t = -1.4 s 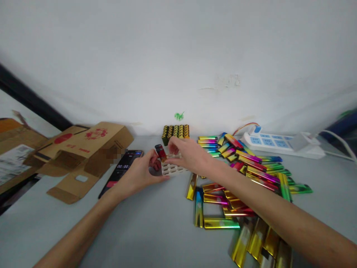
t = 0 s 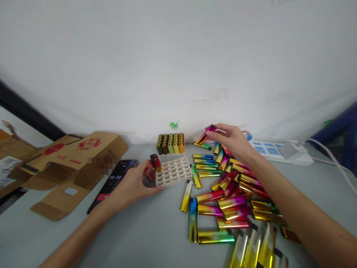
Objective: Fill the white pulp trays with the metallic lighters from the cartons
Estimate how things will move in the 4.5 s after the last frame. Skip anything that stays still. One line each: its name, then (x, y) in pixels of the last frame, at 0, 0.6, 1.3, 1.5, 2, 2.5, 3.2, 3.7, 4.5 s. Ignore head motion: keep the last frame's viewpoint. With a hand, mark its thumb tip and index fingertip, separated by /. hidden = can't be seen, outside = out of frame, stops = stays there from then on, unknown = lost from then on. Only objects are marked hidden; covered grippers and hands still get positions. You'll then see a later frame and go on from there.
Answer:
white pulp tray: (173, 171) (173, 171) (174, 171) (173, 171) (167, 178) (166, 180) (175, 171) stops
magenta and gold lighter: (205, 135) (192, 148) (196, 155) (185, 156) (158, 167) stops
red and gold lighter: hidden hidden hidden hidden hidden hidden (223, 180) (226, 178) (224, 168)
left hand: (164, 186)/(152, 175) (165, 186)/(153, 175) (164, 186)/(153, 176) (164, 186)/(154, 176) (164, 187)/(145, 181) stops
right hand: (206, 133)/(206, 133) (184, 148)/(190, 154) (184, 152)/(195, 161) (180, 156)/(181, 157) (158, 170)/(156, 164) (155, 171)/(159, 168) (210, 166)/(209, 168) (229, 177)/(227, 176) (220, 162)/(216, 165)

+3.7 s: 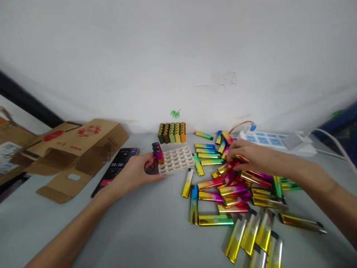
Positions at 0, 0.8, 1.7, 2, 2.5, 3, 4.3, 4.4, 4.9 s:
white pulp tray: (176, 160) (176, 159) (176, 159) (176, 160) (168, 167) (165, 170) (177, 159) stops
red and gold lighter: (228, 167) (227, 156) (222, 157) (192, 153) (162, 157) hidden (160, 161) stops
magenta and gold lighter: hidden hidden hidden hidden hidden hidden (222, 159) (227, 155) (232, 154)
right hand: (230, 166)/(228, 165) (223, 150)/(219, 154) (213, 154)/(218, 162) (188, 158)/(186, 153) (160, 162)/(157, 158) unknown

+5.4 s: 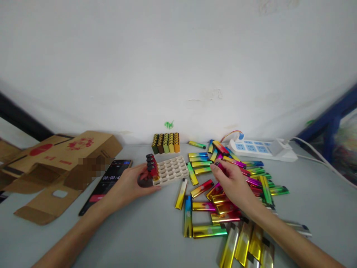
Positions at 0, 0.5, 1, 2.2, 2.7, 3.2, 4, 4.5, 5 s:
white pulp tray: (171, 170) (171, 170) (163, 178) (167, 171) (171, 169) stops
magenta and gold lighter: (221, 167) (208, 164) (160, 171) (155, 177) stops
magenta and gold lighter: (214, 191) (214, 191) hidden hidden (212, 188) (217, 174) (217, 172) (224, 177) (218, 170)
right hand: (209, 164)/(218, 177) (202, 167)/(203, 172) (155, 177)/(152, 173) (165, 182)/(170, 179) (221, 186)/(217, 183) (218, 169)/(215, 166) (212, 165)/(210, 172) (219, 165)/(225, 185) (217, 157)/(211, 176)

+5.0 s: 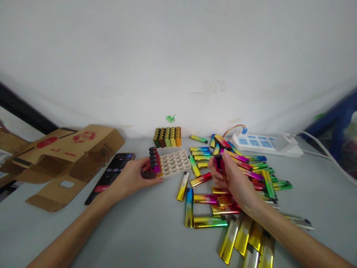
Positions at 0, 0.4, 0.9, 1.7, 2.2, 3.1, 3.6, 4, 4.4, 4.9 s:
white pulp tray: (173, 163) (172, 166) (172, 169) (176, 166) (176, 165) (176, 165) (176, 165) (175, 165) (173, 169) (173, 170)
magenta and gold lighter: (219, 163) (181, 159) (165, 154) (163, 155) (164, 154) (164, 154) (164, 154) (164, 154) (164, 154) hidden
red and gold lighter: (201, 179) (201, 179) (201, 179) (203, 181) (208, 174) (224, 169) (224, 173) (217, 169) (174, 159) (166, 157)
left hand: (163, 178)/(150, 173) (164, 180)/(158, 171) (163, 182)/(157, 173) (165, 182)/(156, 175) (165, 181)/(155, 175) (165, 181)/(155, 175) (165, 181)/(155, 174) (165, 180)/(155, 175) (165, 181)/(159, 172) (165, 182)/(158, 173)
right hand: (218, 150)/(212, 170) (176, 157)/(178, 155) (162, 155)/(163, 151) (212, 176)/(208, 174) (211, 175)/(211, 170) (217, 156)/(221, 178) (218, 168)/(223, 181) (212, 155)/(209, 173) (170, 159)/(172, 157) (164, 158)/(164, 154)

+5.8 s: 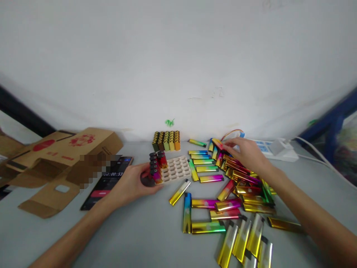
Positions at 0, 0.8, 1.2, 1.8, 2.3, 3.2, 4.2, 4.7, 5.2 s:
red and gold lighter: (220, 145) (220, 151) (222, 164) (222, 172) (221, 175) (165, 165) (161, 162) (163, 164) (163, 164)
right hand: (224, 146)/(223, 148) (219, 154)/(217, 150) (219, 160)/(215, 166) (220, 158)/(223, 182) (216, 163)/(217, 183) (163, 167)/(163, 160) (162, 165)/(166, 162) (207, 154)/(207, 154) (214, 168)/(217, 155)

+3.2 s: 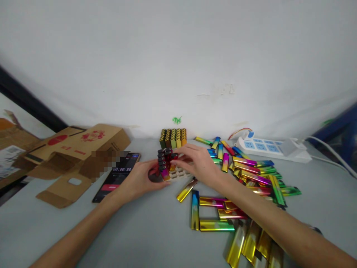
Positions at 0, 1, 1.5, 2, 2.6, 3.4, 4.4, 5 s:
white pulp tray: (177, 172) (179, 171) (180, 165) (179, 165) (180, 165) (180, 165) hidden (174, 173)
magenta and gold lighter: (225, 162) (225, 162) (225, 162) (231, 159) (251, 150) (250, 163) (204, 167) (172, 163)
right hand: (171, 163)/(170, 156) (169, 162)/(173, 159) (215, 152)/(214, 152) (220, 166)/(224, 153) (228, 158)/(224, 153) (230, 156)/(234, 177) (189, 168)/(190, 172) (171, 168)/(171, 167)

